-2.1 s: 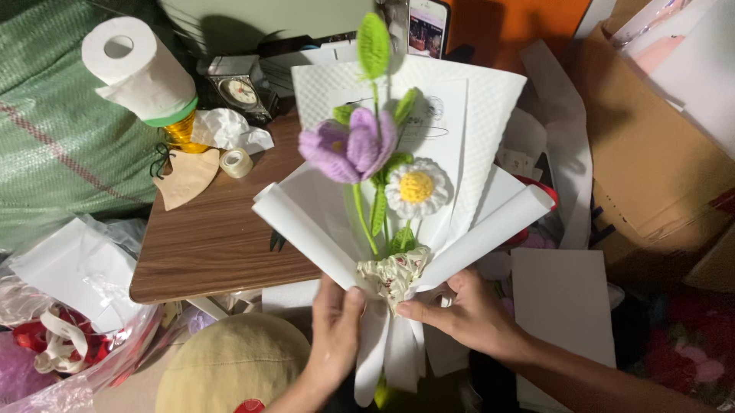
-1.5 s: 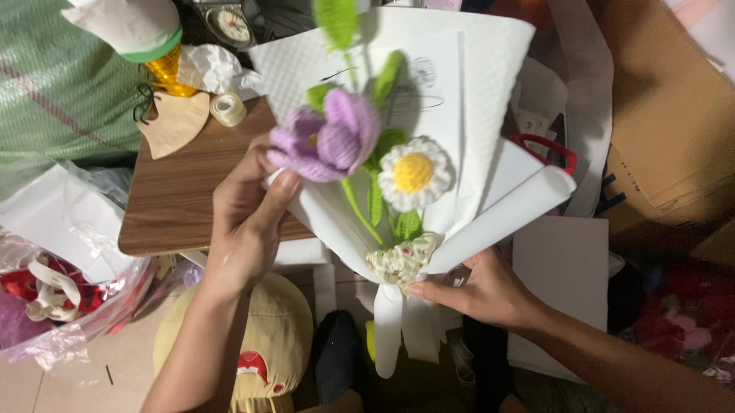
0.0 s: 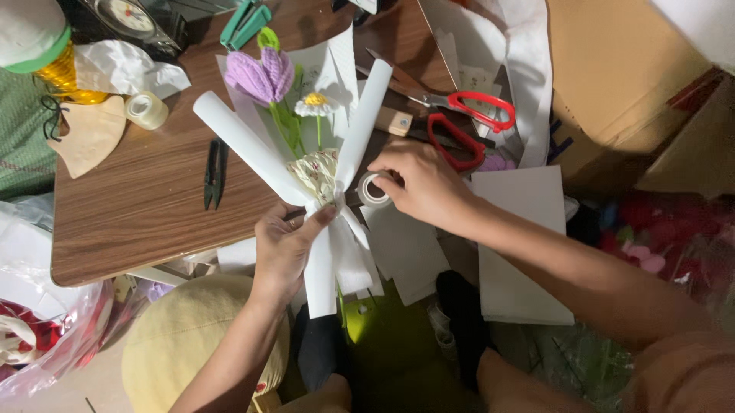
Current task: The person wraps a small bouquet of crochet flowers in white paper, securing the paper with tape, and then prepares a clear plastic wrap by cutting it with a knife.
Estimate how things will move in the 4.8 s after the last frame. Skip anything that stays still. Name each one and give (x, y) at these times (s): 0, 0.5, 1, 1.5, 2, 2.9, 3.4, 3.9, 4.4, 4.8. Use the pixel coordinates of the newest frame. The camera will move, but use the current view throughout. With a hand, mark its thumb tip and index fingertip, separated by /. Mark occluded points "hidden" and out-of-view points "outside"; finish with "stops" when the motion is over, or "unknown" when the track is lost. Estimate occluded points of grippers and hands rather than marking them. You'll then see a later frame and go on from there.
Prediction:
white wrapping paper sheet: (523, 243) (523, 243) (523, 243) (523, 243) (523, 243) (523, 243) (530, 231) (716, 297) (648, 94) outside
left hand: (335, 203)/(316, 200) (320, 199)/(295, 196) (297, 210)/(280, 203) (261, 216)/(253, 225) (271, 217)/(266, 229) (284, 218)/(274, 234) (283, 217)/(278, 230) (491, 287)/(521, 209) (492, 153)/(425, 181) (545, 173)/(542, 214)
right hand: (378, 178)/(372, 175) (382, 186)/(377, 176) (436, 189)/(424, 174) (547, 244)/(569, 240) (503, 264)/(520, 267) (468, 270)/(494, 259) (503, 264)/(511, 273) (592, 289)/(619, 293) (666, 169)/(695, 100) (625, 146)/(513, 123)

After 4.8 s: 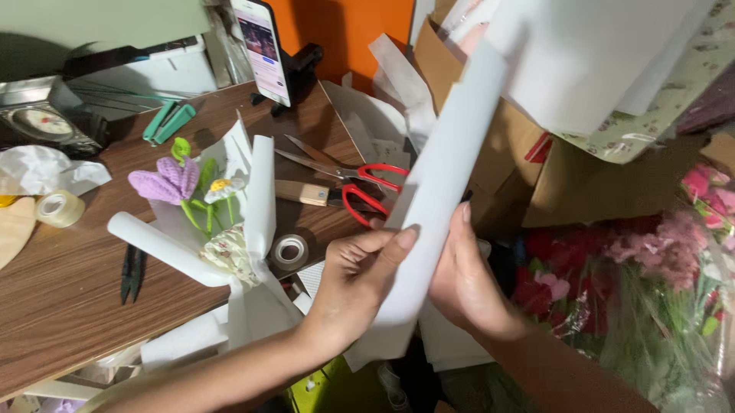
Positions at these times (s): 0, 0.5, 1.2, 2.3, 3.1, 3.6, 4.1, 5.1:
white wrapping paper sheet: (436, 195) (420, 221) (409, 228) (392, 216) (360, 223) (347, 230) (332, 250) (251, 278)
left hand: (412, 236)/(417, 268) (414, 245)/(417, 225) (400, 246)/(409, 223) (421, 270)/(404, 227) (385, 247)/(391, 238) (382, 246)/(383, 236) (398, 267)/(385, 247) (180, 308)/(186, 340)
right hand: (465, 207)/(392, 195) (460, 235)/(407, 207) (450, 237)/(373, 202) (448, 227)/(383, 185) (402, 245)/(397, 243) (395, 248)/(391, 243) (395, 251)/(390, 248) (362, 255)/(349, 237)

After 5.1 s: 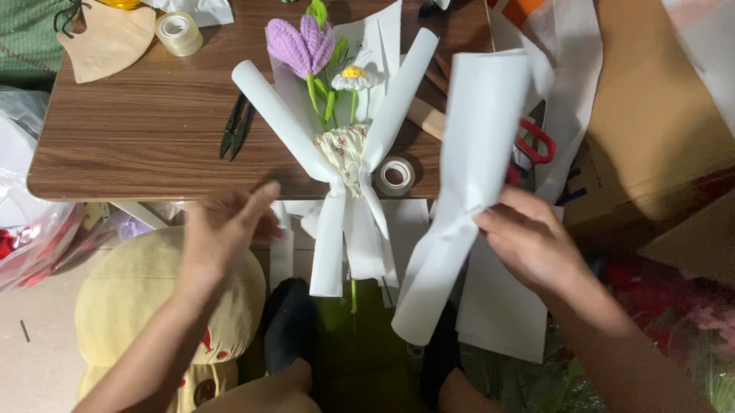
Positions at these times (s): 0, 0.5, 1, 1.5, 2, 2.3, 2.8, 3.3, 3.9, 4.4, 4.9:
crochet flower bouquet in white paper: (342, 128) (335, 170) (351, 181) (342, 186) (314, 181) (308, 171) (340, 164) (348, 163) (355, 173) (360, 172) (347, 175)
white wrapping paper sheet: (465, 201) (401, 239) (424, 240) (407, 245) (426, 240) (437, 216) (421, 207) (408, 203) (408, 207) (410, 204) (394, 229)
left hand: (278, 187)/(271, 219) (350, 209)/(368, 215) (365, 241)/(381, 232) (346, 273)/(367, 242) (327, 274)/(376, 234) (375, 270)/(384, 223) (401, 259)/(394, 230) (408, 257)/(402, 214) (404, 250)/(386, 203) (413, 263)/(401, 213) (379, 270)/(386, 289)
right hand: (474, 212)/(464, 187) (420, 251)/(402, 245) (445, 259)/(429, 240) (398, 277)/(378, 250) (439, 261)/(423, 236) (441, 246)/(438, 240) (424, 230)/(422, 243) (402, 232)/(406, 240) (408, 226)/(412, 233) (404, 246)/(402, 238) (419, 270)/(406, 259)

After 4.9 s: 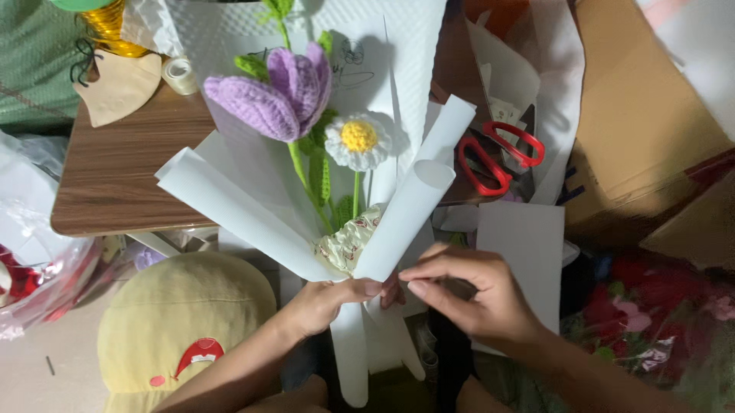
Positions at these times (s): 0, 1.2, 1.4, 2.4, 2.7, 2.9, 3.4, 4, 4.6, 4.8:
crochet flower bouquet in white paper: (335, 201) (294, 191) (303, 195) (318, 205) (331, 212) (337, 214) (312, 198) (326, 209) (327, 208) (335, 213)
white wrapping paper sheet: (388, 247) (365, 228) (371, 232) (381, 250) (400, 269) (403, 270) (386, 241) (397, 252) (402, 261) (411, 267)
left hand: (377, 288)/(385, 306) (368, 260)/(381, 238) (387, 274)/(395, 254) (369, 280)/(381, 301) (386, 303)/(398, 298) (385, 306)/(390, 289) (374, 284)/(372, 285) (392, 296)/(403, 246) (388, 298)/(388, 247) (394, 308)/(397, 267)
right hand: (412, 287)/(398, 276) (415, 283)/(389, 266) (390, 304)/(380, 290) (462, 249)/(469, 212) (454, 254)/(485, 196) (452, 244)/(469, 257) (458, 230)/(465, 220) (389, 279)/(391, 275) (468, 260)/(519, 199) (470, 236)/(488, 240)

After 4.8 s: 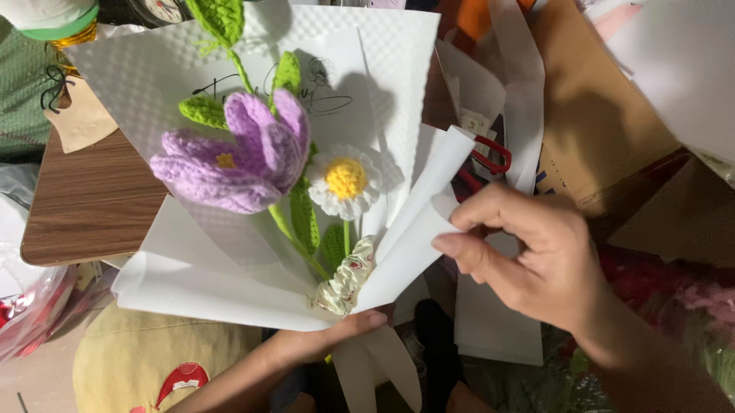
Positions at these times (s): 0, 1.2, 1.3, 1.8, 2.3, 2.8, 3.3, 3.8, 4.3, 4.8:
crochet flower bouquet in white paper: (316, 227) (284, 212) (280, 211) (293, 187) (301, 195) (298, 187) (223, 192) (217, 186) (345, 197) (381, 161)
clear tape roll: hidden (420, 233) (415, 236) (431, 269) (355, 295) (317, 300) (265, 305) (252, 298) (307, 302) (348, 250)
white wrapping paper sheet: (390, 275) (348, 255) (343, 254) (350, 224) (376, 182) (370, 206) (297, 211) (288, 210) (398, 240) (423, 204)
left hand: (378, 317)/(380, 276) (350, 316)/(374, 298) (344, 317)/(361, 308) (360, 262)/(370, 237) (368, 259)/(374, 243) (342, 271)/(366, 256) (308, 256)/(327, 234) (288, 250)/(319, 228) (343, 303)/(402, 288) (359, 264)/(341, 260)
right hand: (440, 242)/(457, 245) (402, 248)/(396, 226) (411, 237)/(412, 231) (404, 290)/(401, 263) (337, 321)/(334, 280) (336, 336)/(343, 302) (391, 313)/(395, 268) (387, 323)/(380, 305) (374, 290)/(380, 245) (397, 232)/(397, 220)

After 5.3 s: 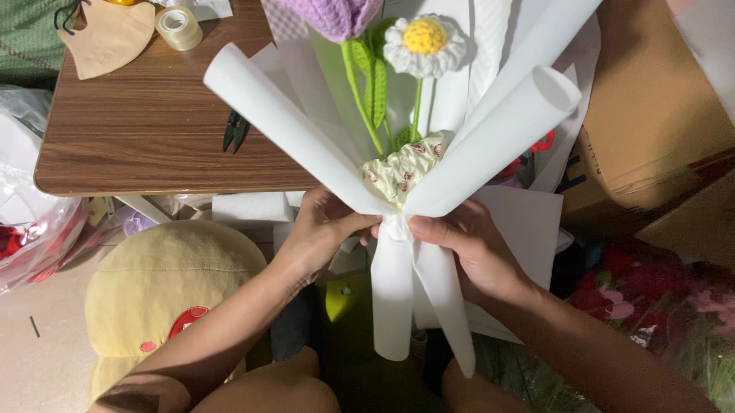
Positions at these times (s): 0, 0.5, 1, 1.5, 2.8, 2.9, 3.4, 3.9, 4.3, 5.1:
crochet flower bouquet in white paper: (396, 135) (372, 129) (369, 134) (336, 131) (384, 142) (387, 142) (393, 158) (394, 164) (375, 147) (295, 103)
clear tape roll: hidden hidden hidden (443, 189) (406, 240) (410, 240) (414, 260) (414, 264) (401, 238) (375, 159)
white wrapping paper sheet: (446, 189) (407, 184) (400, 189) (374, 183) (393, 207) (395, 207) (414, 220) (413, 224) (393, 205) (341, 142)
left hand: (384, 216)/(379, 201) (400, 226)/(399, 201) (386, 233)/(380, 203) (369, 219)/(361, 188) (391, 257)/(373, 188) (388, 256)/(379, 192) (394, 272)/(381, 276) (392, 274)/(388, 268) (385, 261)/(386, 241) (370, 178)/(350, 159)
right hand: (398, 225)/(387, 203) (400, 210)/(388, 193) (393, 227)/(396, 210) (439, 196)/(434, 187) (533, 194)/(535, 149) (533, 189)/(531, 143) (547, 184)/(555, 168) (543, 179)/(571, 166) (592, 163)/(605, 160) (405, 273)/(402, 263)

